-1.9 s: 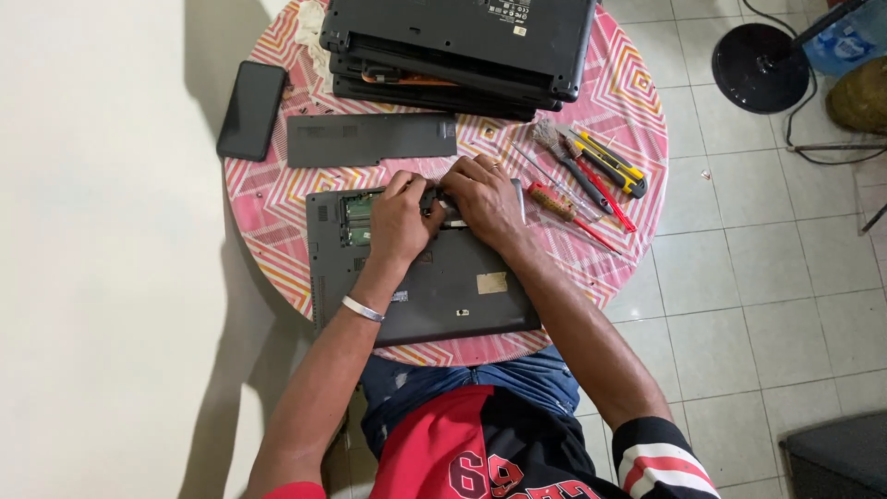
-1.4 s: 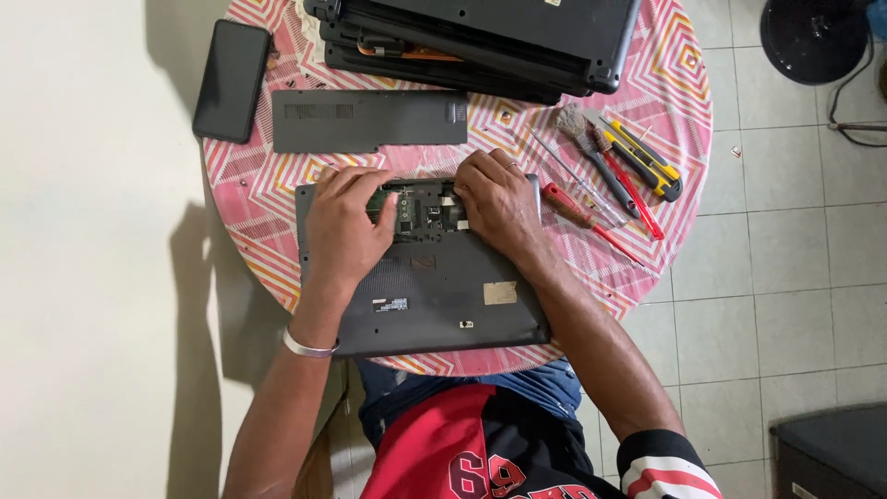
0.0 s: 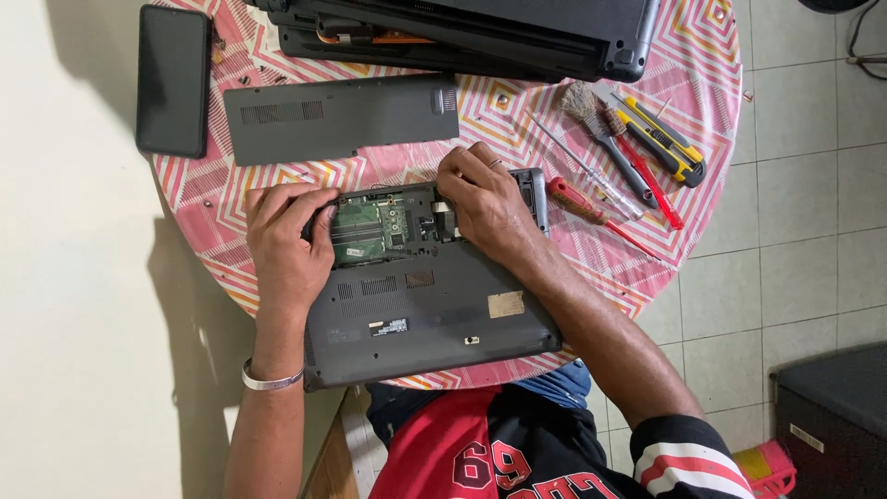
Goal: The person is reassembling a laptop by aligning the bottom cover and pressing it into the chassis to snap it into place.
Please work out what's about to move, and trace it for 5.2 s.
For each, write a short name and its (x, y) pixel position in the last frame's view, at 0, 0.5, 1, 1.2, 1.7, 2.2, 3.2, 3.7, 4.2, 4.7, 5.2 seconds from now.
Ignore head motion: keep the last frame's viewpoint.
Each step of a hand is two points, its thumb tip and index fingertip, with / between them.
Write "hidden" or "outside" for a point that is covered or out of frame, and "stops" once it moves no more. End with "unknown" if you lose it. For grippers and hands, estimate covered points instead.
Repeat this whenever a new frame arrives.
dark gray laptop with open service bay: (427, 279) (415, 287) (396, 275) (385, 270) (365, 256) (376, 268) (403, 291) (416, 292) (415, 297) (424, 299) (425, 302)
left hand: (329, 199)/(335, 190) (296, 214)/(287, 196) (273, 213)/(270, 191) (267, 212)/(267, 190) (261, 207)/(261, 197) (261, 212)/(247, 212) (269, 220)/(256, 223) (281, 222)/(266, 224) (292, 234)/(271, 227) (305, 347)/(290, 355) (251, 282)/(231, 299)
right hand: (442, 178)/(444, 195) (455, 198)/(443, 182) (428, 202)/(421, 178) (419, 204)/(410, 172) (371, 184)/(356, 173) (382, 193)/(361, 187) (383, 208)/(356, 199) (390, 201)/(369, 192) (435, 243)/(406, 226) (549, 304)/(548, 271) (554, 303)/(555, 265)

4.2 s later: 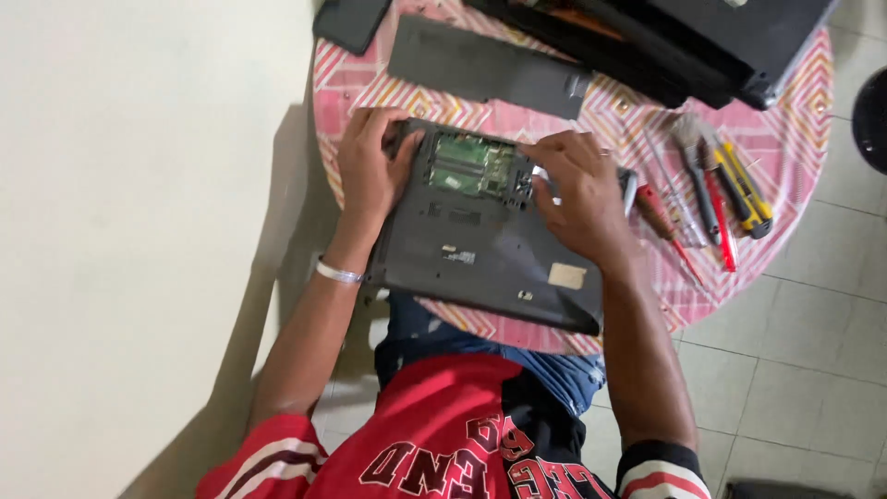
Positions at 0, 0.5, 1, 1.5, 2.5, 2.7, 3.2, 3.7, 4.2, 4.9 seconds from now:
dark gray laptop with open service bay: (499, 227) (503, 234) (504, 236) (504, 236) (502, 237) (501, 236) (501, 235) (501, 233) (504, 257) (494, 273)
left hand: (420, 134)/(405, 122) (386, 236)/(367, 241) (370, 160)/(346, 169) outside (395, 152)/(378, 121) (404, 157)/(387, 131) (405, 162)/(385, 132) (400, 222)/(373, 219) (402, 271)/(386, 279) (382, 311)/(387, 307)
right hand: (539, 184)/(524, 159) (610, 276)/(620, 246) (612, 279)/(627, 245) (611, 277)/(625, 245) (609, 274)/(623, 243) (610, 274)/(622, 243) (609, 274)/(624, 241) (609, 276)/(635, 242) (616, 267)/(629, 242) (605, 268)/(609, 241)

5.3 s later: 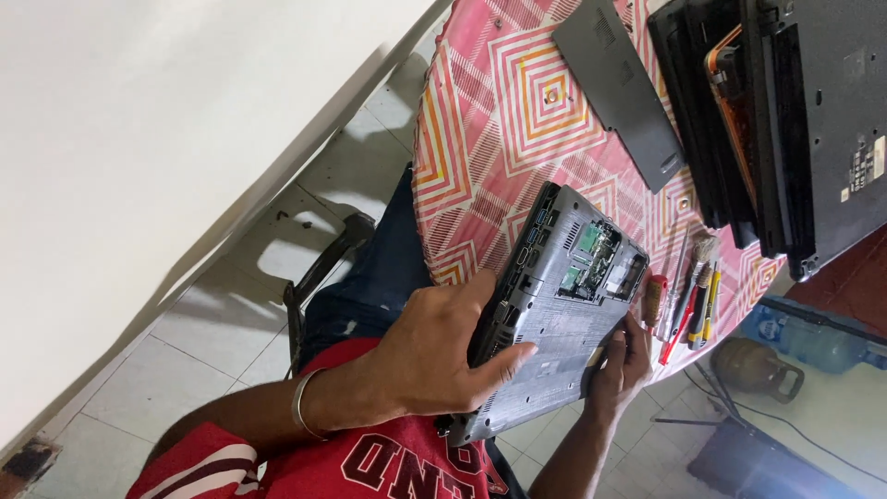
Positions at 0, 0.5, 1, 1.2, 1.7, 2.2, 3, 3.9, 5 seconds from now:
dark gray laptop with open service bay: (557, 316) (553, 305) (548, 275) (553, 275) (552, 279) (557, 298) (538, 274) (582, 276) (565, 270)
left hand: (528, 347)/(495, 317) (509, 321)/(490, 313) (485, 290)/(470, 270) (488, 288)/(473, 281) (498, 291)/(476, 284) (531, 292)/(502, 308) (487, 216)/(467, 214) (513, 198)/(506, 187) (500, 164)/(467, 192)
right hand: (621, 336)/(629, 313) (620, 336)/(631, 312) (620, 332)/(631, 314) (620, 332)/(632, 313) (619, 331)/(632, 312) (620, 330)/(631, 311) (611, 326)/(631, 310) (686, 363)/(661, 336) (656, 326)/(631, 326)

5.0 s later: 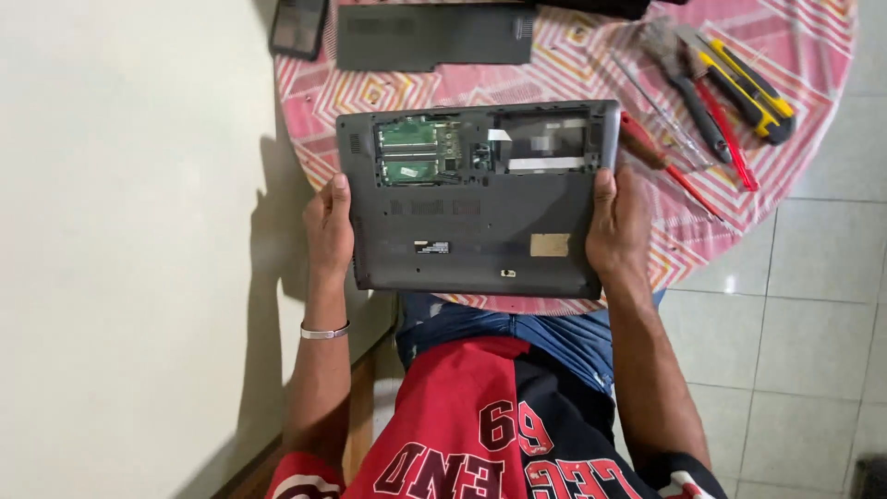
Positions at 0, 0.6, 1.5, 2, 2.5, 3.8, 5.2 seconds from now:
dark gray laptop with open service bay: (478, 202) (469, 214) (455, 221) (471, 220) (472, 242) (476, 225) (492, 229)
left hand: (332, 184)/(349, 214) (354, 239)/(355, 245) (335, 258)/(337, 233) (327, 195)/(356, 199) (347, 213)/(352, 261) (359, 182)/(351, 169) (372, 176)/(364, 133)
right hand: (606, 177)/(598, 195) (601, 167)/(592, 197) (635, 164)/(600, 156) (643, 157)/(616, 160) (603, 163)/(596, 127) (598, 154)/(611, 131) (599, 218)/(623, 176)

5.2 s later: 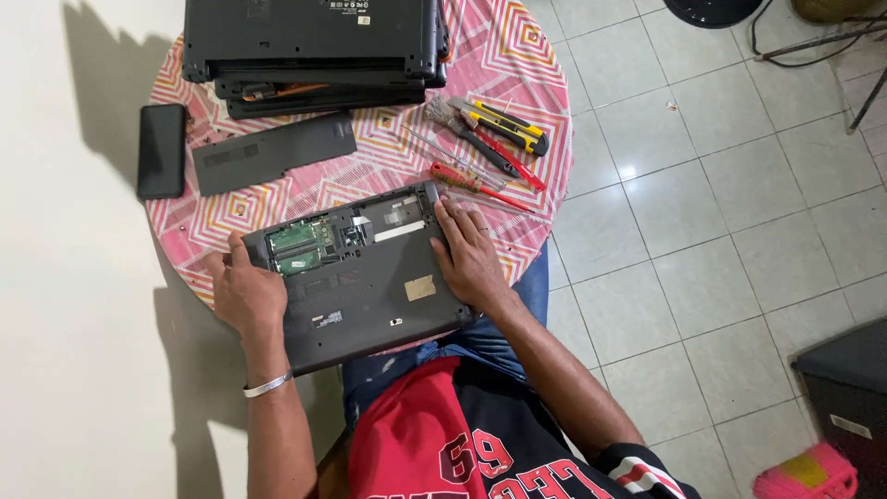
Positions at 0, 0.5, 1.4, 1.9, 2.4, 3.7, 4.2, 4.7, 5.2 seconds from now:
dark gray laptop with open service bay: (360, 280) (351, 274) (343, 269) (341, 273) (341, 280) (338, 273) (338, 270) stops
dark gray bottom cover panel: (274, 151) (274, 151) (274, 151) (274, 151) (272, 152) (344, 219) (342, 225) stops
left hand: (248, 272)/(231, 239) (236, 277)/(219, 254) (281, 326)/(250, 322) (263, 331)/(247, 327) (252, 202)/(216, 144) (349, 256)/(311, 197) (296, 250)/(273, 213) (304, 254)/(275, 216) (298, 244)/(278, 215)
right hand: (430, 242)/(432, 207) (447, 274)/(449, 246) (452, 314)/(453, 271) (431, 315)/(447, 261) (429, 288)/(444, 250) (402, 226)/(397, 189) (397, 222)/(398, 203) (398, 216)/(396, 208) (385, 212)/(386, 186)

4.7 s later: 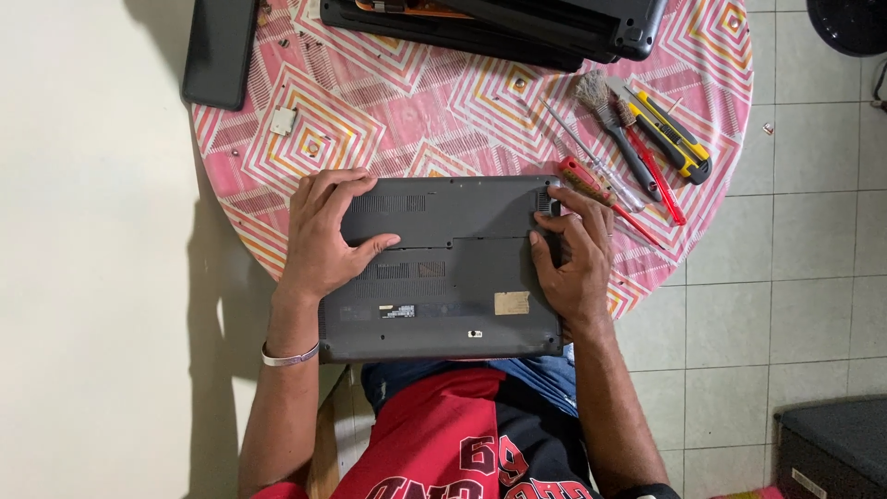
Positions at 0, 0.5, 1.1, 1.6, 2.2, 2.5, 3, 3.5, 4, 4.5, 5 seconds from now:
dark gray laptop with open service bay: (442, 269) (438, 267) (437, 259) (434, 264) (428, 237) (424, 214) (423, 189) (418, 178) (415, 175) (414, 179) (413, 182)
dark gray bottom cover panel: (448, 211) (444, 210) (440, 204) (433, 210) (431, 190) (431, 181) (435, 164) stops
left hand: (399, 236)/(377, 182) (394, 223)/(379, 180) (357, 193)/(357, 176) (347, 195)/(337, 182) (346, 182)/(344, 168) (361, 173)/(364, 156) (386, 167)/(368, 162) (386, 164)/(369, 161) (386, 156)/(373, 159) (392, 158)/(381, 155) (386, 163)/(379, 159)
right hand: (537, 229)/(536, 217) (523, 221)/(535, 188) (517, 206)/(526, 169) (518, 212)/(522, 174) (514, 199)/(523, 159) (507, 190)/(522, 163) (421, 180)/(430, 153) (401, 178)/(406, 156) (401, 176)/(403, 152) (402, 183)/(407, 155) (407, 184)/(408, 153)

